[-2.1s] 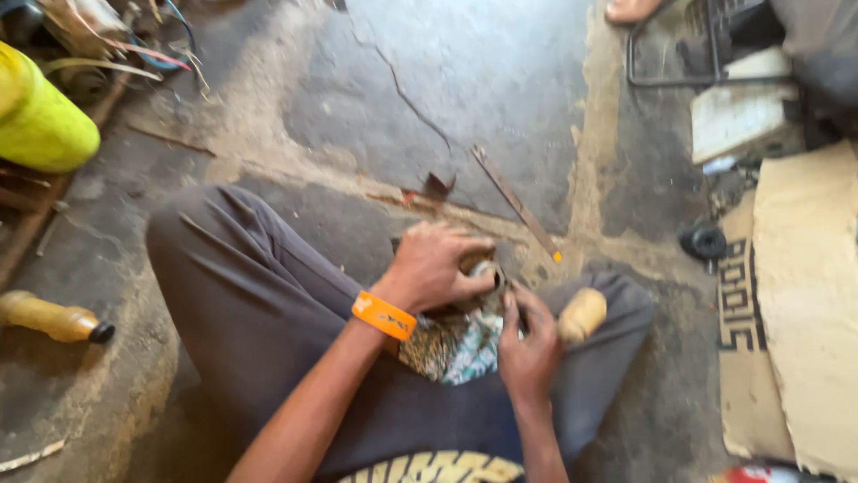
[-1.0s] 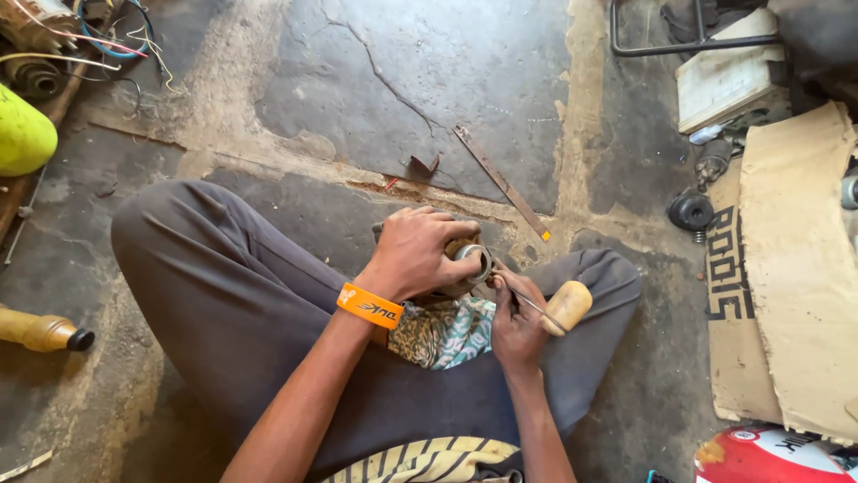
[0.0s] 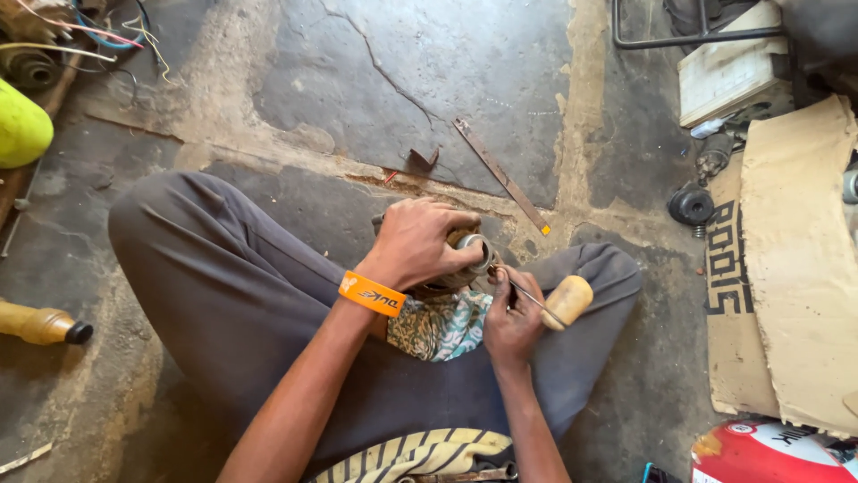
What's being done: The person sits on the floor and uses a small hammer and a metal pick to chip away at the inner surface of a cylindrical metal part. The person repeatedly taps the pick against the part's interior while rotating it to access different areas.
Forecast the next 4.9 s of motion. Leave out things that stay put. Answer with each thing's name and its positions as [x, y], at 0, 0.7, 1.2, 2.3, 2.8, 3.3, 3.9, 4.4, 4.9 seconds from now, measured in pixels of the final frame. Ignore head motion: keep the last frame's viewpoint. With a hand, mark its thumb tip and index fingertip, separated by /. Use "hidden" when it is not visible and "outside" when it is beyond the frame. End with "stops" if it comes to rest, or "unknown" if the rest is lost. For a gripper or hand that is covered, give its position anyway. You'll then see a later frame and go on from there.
grey cast metal housing: [463, 258] [460, 257] [458, 258] [455, 254] [453, 256] [451, 258] [465, 238] stops
metal pick with wooden handle: [560, 306] [549, 309] [562, 301] [556, 298] [559, 301] [565, 294] [579, 261] [580, 279] [565, 275]
left hand: [479, 246]/[474, 221] [472, 243]/[469, 219] [470, 241]/[469, 217] [479, 226]/[463, 220] [480, 228]/[465, 222] [484, 222]/[465, 210] [476, 217]/[458, 208] [479, 221]/[462, 179] [475, 215]/[459, 199]
right hand: [500, 274]/[498, 267] [493, 274]/[488, 266] [504, 267]/[490, 265] [491, 267]/[485, 259] [497, 266]/[492, 260] [502, 266]/[496, 258] [506, 257]/[504, 253] [506, 277]/[498, 274] [495, 282]/[498, 275]

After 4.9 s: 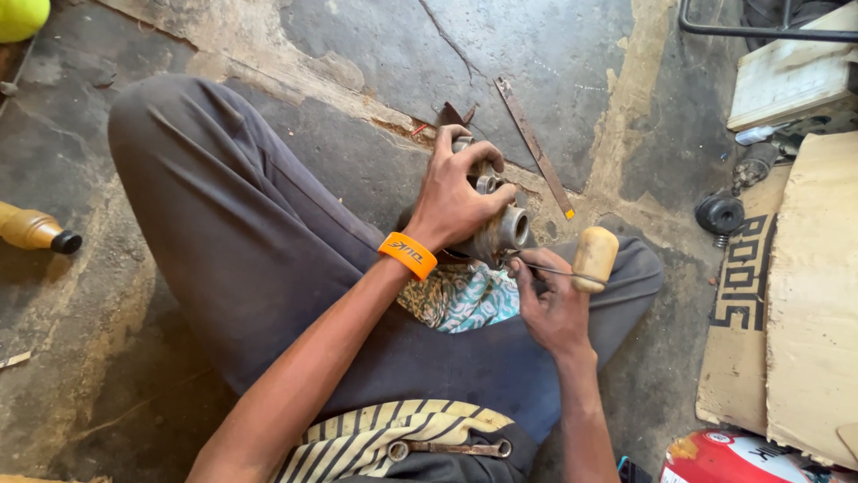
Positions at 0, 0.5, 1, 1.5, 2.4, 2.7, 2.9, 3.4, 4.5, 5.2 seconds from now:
metal pick with wooden handle: [590, 268] [584, 274] [604, 273] [575, 272] [595, 271] [594, 241] [585, 255] [592, 261] [599, 252] [599, 296]

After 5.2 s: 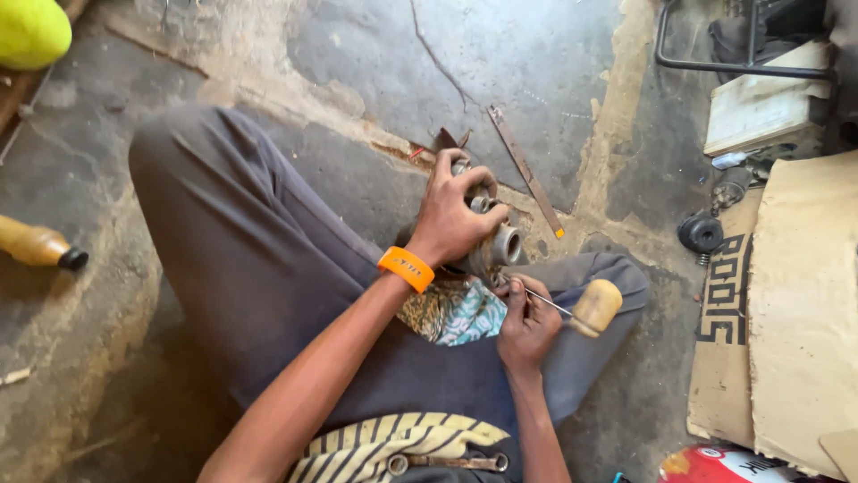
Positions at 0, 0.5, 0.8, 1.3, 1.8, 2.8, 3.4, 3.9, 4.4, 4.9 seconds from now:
grey cast metal housing: [488, 233] [490, 235] [490, 235] [486, 235] [489, 234] [483, 233] [479, 240] [466, 241] [455, 210] [429, 94]
metal pick with wooden handle: [590, 314] [584, 284] [586, 285] [588, 292] [582, 297] [569, 314] [556, 345] [578, 313] [562, 315] [563, 319]
left hand: [501, 209]/[487, 194] [502, 210]/[489, 192] [501, 209]/[488, 193] [500, 208]/[485, 192] [501, 207]/[487, 191] [499, 209]/[483, 190] [493, 216]/[478, 198] [491, 219]/[444, 158] [464, 180]/[446, 144] [439, 108]/[437, 42]
right hand: [515, 282]/[510, 276] [509, 281]/[508, 282] [508, 281]/[502, 280] [510, 279]/[499, 280] [504, 278]/[500, 270] [496, 281]/[494, 278] [489, 293]/[483, 294] [537, 299]/[523, 296] [513, 298]/[500, 294] [515, 301]/[502, 296]

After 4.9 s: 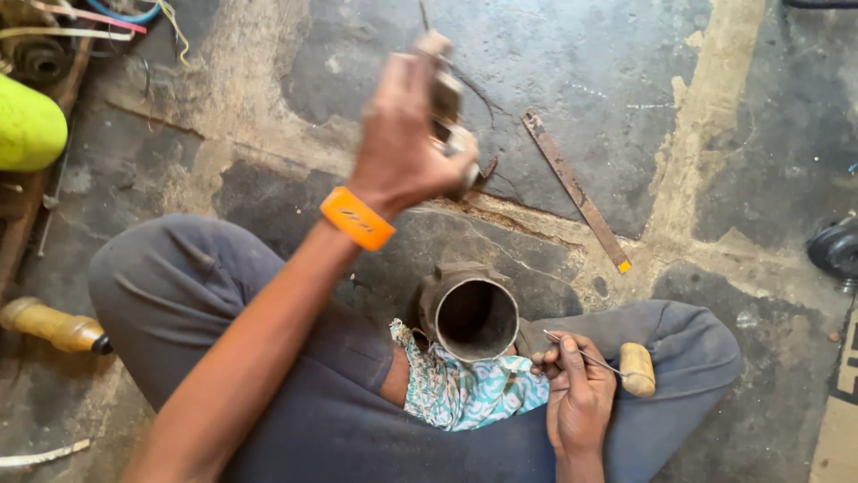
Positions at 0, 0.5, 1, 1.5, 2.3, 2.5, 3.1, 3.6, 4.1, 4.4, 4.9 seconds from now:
grey cast metal housing: [442, 118] [460, 173] [463, 129] [431, 227] [500, 320] [500, 320] [502, 309] [509, 300] stops
metal pick with wooden handle: [633, 372] [639, 366] [640, 362] [639, 358] [638, 371] [655, 399] [693, 464] [649, 422] [630, 426] [631, 425] [616, 442]
left hand: [457, 133]/[446, 52] [493, 204]/[529, 195] [471, 153]/[489, 88] [397, 195]/[396, 116] [511, 314]/[502, 228] [513, 308]/[501, 221] [498, 279]/[496, 215] [521, 282]/[502, 213] [510, 270]/[494, 209] stops
right hand: [570, 344]/[554, 336] [578, 339]/[563, 331] [577, 332]/[563, 325] [575, 330]/[560, 323] [574, 340]/[559, 333] [589, 351]/[577, 336] [578, 402]/[590, 395] [553, 376]/[563, 365] [542, 365]/[553, 355] [542, 368]/[552, 360] [543, 372]/[544, 361]

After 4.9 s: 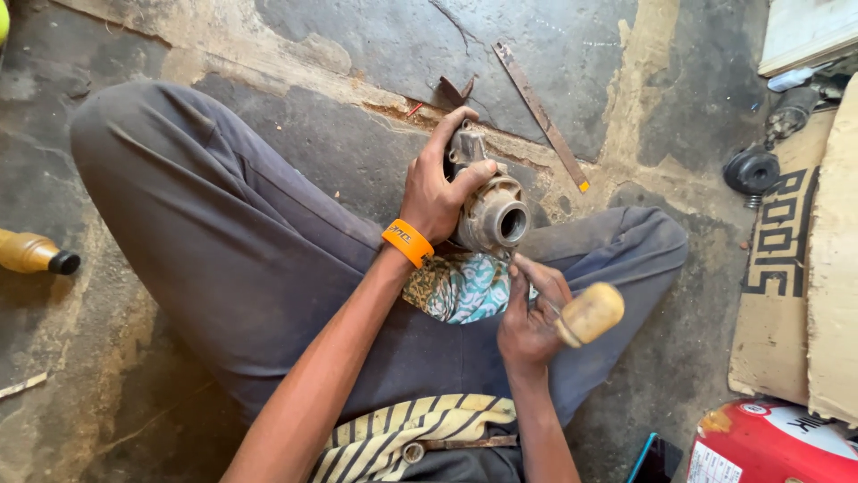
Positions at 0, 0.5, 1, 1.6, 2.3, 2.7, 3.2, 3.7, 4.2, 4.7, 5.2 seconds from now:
metal pick with wooden handle: [583, 319] [591, 312] [583, 322] [592, 312] [620, 284] [610, 281] [612, 289] [600, 295] [599, 280] [601, 295] [593, 298]
right hand: [517, 272]/[518, 259] [519, 268]/[523, 256] [518, 270]/[519, 259] [523, 269]/[524, 257] [531, 257]/[533, 246] [522, 255]/[527, 246] [531, 257]/[533, 248] [524, 258]/[529, 250] [516, 254]/[520, 247] stops

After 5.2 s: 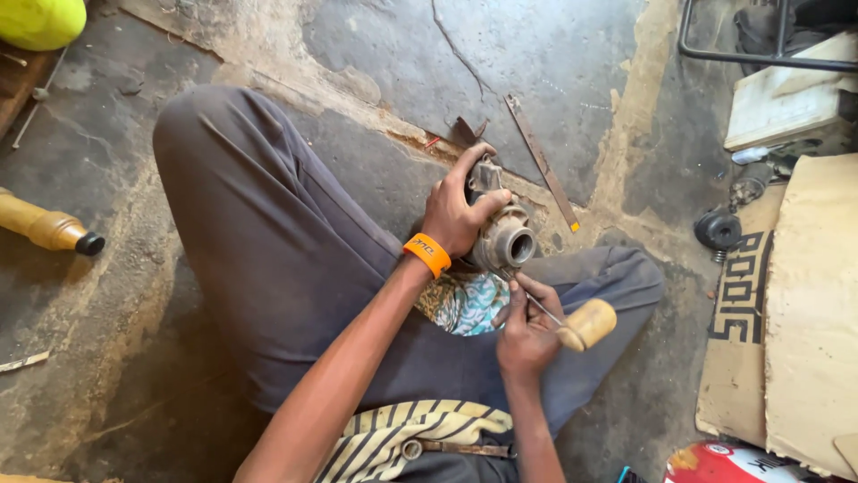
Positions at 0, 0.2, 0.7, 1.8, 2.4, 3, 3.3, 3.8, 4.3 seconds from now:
grey cast metal housing: [497, 220] [497, 220] [499, 220] [504, 224] [503, 221] [506, 222] [506, 223] [508, 221] [518, 221]
metal pick with wooden handle: [581, 329] [577, 327] [600, 309] [604, 309] [611, 292] [608, 273] [613, 290] [609, 305] [535, 353]
left hand: [506, 193]/[488, 146] [508, 192]/[491, 144] [508, 191]/[491, 146] [514, 192]/[493, 142] [511, 196]/[494, 149] [512, 193]/[494, 146] [517, 191]/[494, 140] [515, 192]/[495, 146] [525, 193]/[502, 141]
right hand: [512, 286]/[517, 275] [513, 285]/[516, 276] [523, 280]/[527, 275] [528, 277]/[530, 273] [529, 277]/[532, 275] [529, 268]/[533, 267] [532, 276]/[536, 275] [533, 274]/[537, 273] [525, 294]/[528, 289]

